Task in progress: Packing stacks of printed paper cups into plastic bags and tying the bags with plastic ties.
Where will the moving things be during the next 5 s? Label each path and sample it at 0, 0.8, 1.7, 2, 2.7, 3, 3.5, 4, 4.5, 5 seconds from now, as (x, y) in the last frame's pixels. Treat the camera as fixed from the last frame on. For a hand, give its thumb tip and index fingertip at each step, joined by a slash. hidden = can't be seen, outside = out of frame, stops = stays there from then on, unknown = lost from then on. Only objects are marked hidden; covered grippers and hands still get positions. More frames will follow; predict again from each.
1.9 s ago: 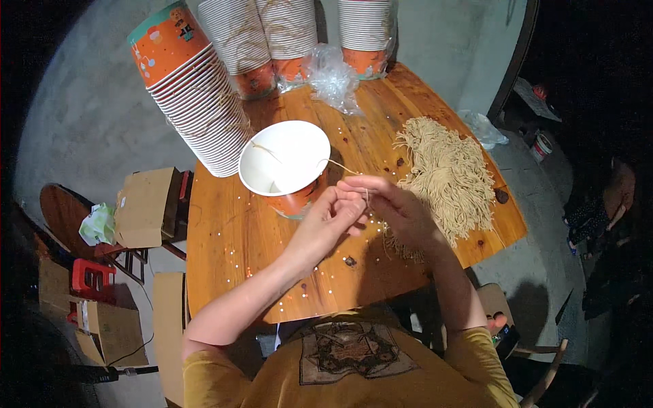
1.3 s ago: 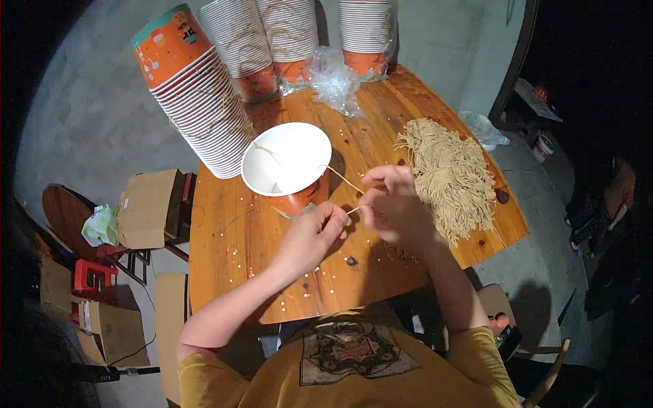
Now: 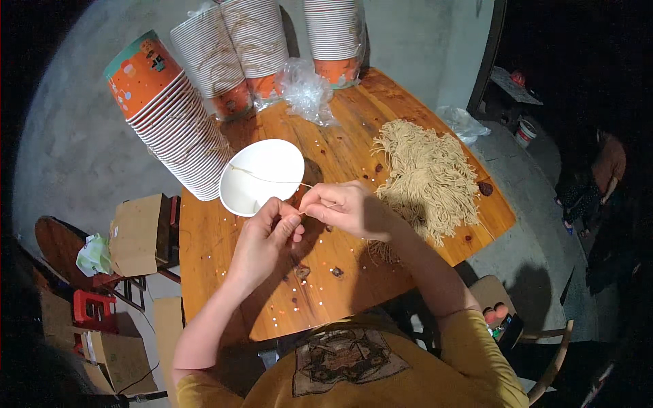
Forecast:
orange printed paper cup: (264, 182) (265, 186) (264, 185) (264, 185) (268, 185) (269, 186) (265, 186) (268, 189) (272, 196) (275, 197)
piece of twine: (298, 184) (303, 170) (303, 170) (303, 169) (301, 170) (301, 170) (297, 169) (302, 176) (298, 185) (294, 185)
left hand: (297, 214)/(295, 222) (291, 205)/(286, 192) (291, 201)/(285, 192) (288, 201)/(288, 188) (290, 189)/(295, 186) (294, 187)/(295, 189) (280, 165)/(283, 170) (295, 177)/(300, 175) (303, 193)/(305, 191) (303, 200)/(309, 195)
right hand: (312, 211)/(315, 209) (321, 182)/(325, 182) (313, 196)/(317, 195) (309, 195)/(314, 193) (303, 189)/(308, 189) (303, 187)/(308, 189) (307, 198)/(313, 196) (306, 202)/(310, 202) (302, 189)/(309, 189) (297, 185)/(299, 183)

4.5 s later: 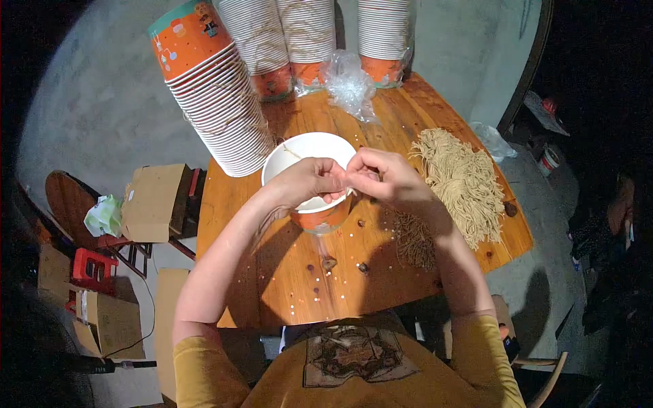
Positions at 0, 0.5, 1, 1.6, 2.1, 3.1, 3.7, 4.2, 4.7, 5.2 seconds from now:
orange printed paper cup: (312, 183) (315, 184) (314, 184) (313, 184) (315, 184) (316, 196) stops
piece of twine: (342, 175) (336, 175) (338, 175) (335, 160) (342, 162) (363, 192) (362, 198) (354, 201) (357, 190) (359, 187)
left hand: (344, 185)/(346, 182) (343, 191)/(348, 187) (346, 188)/(351, 187) (346, 187)/(349, 189) (350, 188)/(351, 187) (363, 204)/(362, 198) (358, 196)/(361, 194) (357, 198)/(358, 190) (351, 198)/(351, 189) (357, 196)/(360, 194)
right hand: (347, 180)/(353, 181) (341, 175)/(343, 173) (341, 175)/(342, 172) (359, 182)/(362, 182) (360, 196)/(366, 196) (375, 186)/(369, 195) (364, 206)/(368, 207) (359, 214)/(364, 208) (373, 193)/(369, 187) (369, 186)/(364, 184)

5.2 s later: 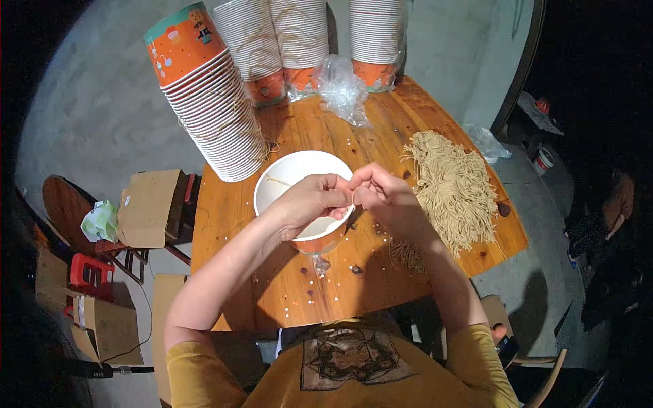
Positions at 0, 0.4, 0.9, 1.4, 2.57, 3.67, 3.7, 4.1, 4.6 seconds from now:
piece of twine: (350, 190) (351, 197) (350, 198) (343, 193) (337, 189) (345, 191) stops
left hand: (349, 199)/(352, 196) (350, 200)/(352, 201) (350, 198)/(353, 197) (351, 202)/(353, 196) (330, 192)/(330, 186) (339, 201)/(337, 188) (339, 201)/(337, 187) (343, 199)/(338, 183) (346, 198)/(333, 178)
right hand: (360, 188)/(355, 187) (358, 186)/(356, 185) (351, 215)/(362, 210) (351, 212)/(357, 207) (350, 201)/(356, 202) (350, 201)/(356, 202) (351, 201)/(356, 201) (354, 200)/(359, 197) (364, 205)/(361, 196)

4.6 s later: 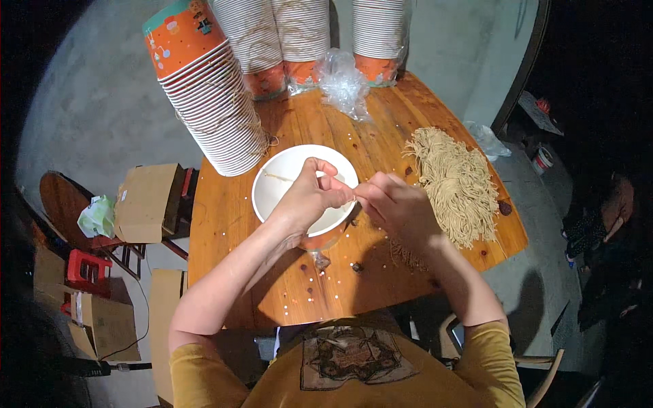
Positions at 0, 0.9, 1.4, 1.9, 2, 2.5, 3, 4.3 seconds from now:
piece of twine: (349, 190) (357, 199) (354, 196) (356, 199) (355, 200) (355, 201) (353, 199) (340, 182)
left hand: (348, 194)/(335, 174) (352, 199)/(343, 179) (351, 197)/(343, 181) (351, 197)/(342, 182) (351, 200)/(344, 183) (348, 196)/(343, 183) (344, 194)/(339, 181) (334, 206)/(327, 193)
right hand: (367, 202)/(363, 193) (365, 195)/(371, 208) (361, 194)/(366, 202) (362, 196)/(366, 200) (361, 196)/(364, 200) (365, 197)/(366, 202) (355, 203)/(360, 198) (370, 210)/(371, 208)

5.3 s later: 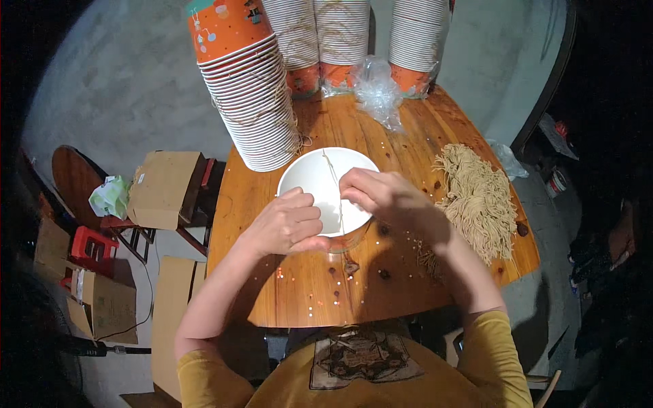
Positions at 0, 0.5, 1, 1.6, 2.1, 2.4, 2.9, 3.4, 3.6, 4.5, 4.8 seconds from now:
orange printed paper cup: (329, 196) (330, 194) (333, 194) (336, 192) (342, 222) (332, 129) outside (244, 8) (243, 23) (269, 17) (295, 14)
stack of upside-down paper cups: (244, 86) (244, 86) (244, 86) (244, 86) (244, 86) (244, 86) (244, 86) (244, 86) (265, 102) (292, 109) (321, 109)
piece of twine: (335, 182) (337, 176) (334, 186) (345, 167) hidden hidden hidden hidden hidden hidden hidden
left hand: (326, 246)/(303, 233) (334, 209)/(324, 212) (328, 234)/(328, 220) (325, 241)/(331, 226) (295, 191)/(298, 186) (240, 98)/(242, 86) outside (215, 27)/(203, 31) (216, 51)/(209, 50) (218, 65)/(236, 58) (217, 72)/(239, 66)
right hand: (347, 200)/(348, 194) (336, 196)/(339, 190) (340, 177)/(345, 176) (336, 200)/(340, 199) (376, 140)/(368, 132) (422, 174)/(407, 100) outside (269, 23)/(278, 3) (275, 38)/(285, 19) (301, 56)/(330, 21) (370, 61)/(375, 31)

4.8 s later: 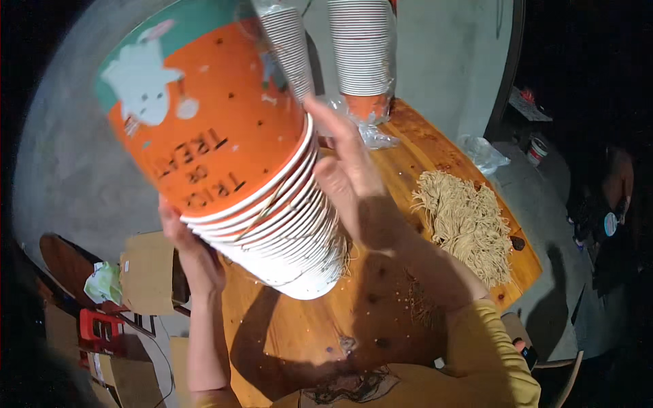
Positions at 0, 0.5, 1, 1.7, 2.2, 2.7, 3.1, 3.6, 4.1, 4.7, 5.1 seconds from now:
orange printed paper cup: (204, 107) (197, 117) (213, 120) stops
stack of upside-down paper cups: (273, 230) (279, 231) (263, 243) stops
clear plastic bag: (357, 128) (336, 131) (393, 197) (374, 283) (306, 282) (313, 299) (278, 314) (314, 341) (373, 335) (401, 82) outside
left hand: (147, 212)/(172, 177) (155, 236)/(164, 212) (353, 301)/(331, 260) (265, 359)/(265, 358) (200, 339)/(200, 332) (223, 333)/(230, 329) (166, 341)/(177, 320) (193, 343)/(217, 325) (327, 325)/(294, 297) outside (183, 10)/outside
right hand: (314, 160)/(312, 102) (353, 160)/(356, 153) (443, 152)/(421, 151) (482, 185)/(466, 184) (433, 206)/(425, 203) (428, 188)/(409, 193) (439, 199)/(436, 193) (404, 280)/(390, 270) (438, 336)/(425, 341) (440, 41)/(439, 25) (288, 19)/(293, 5)

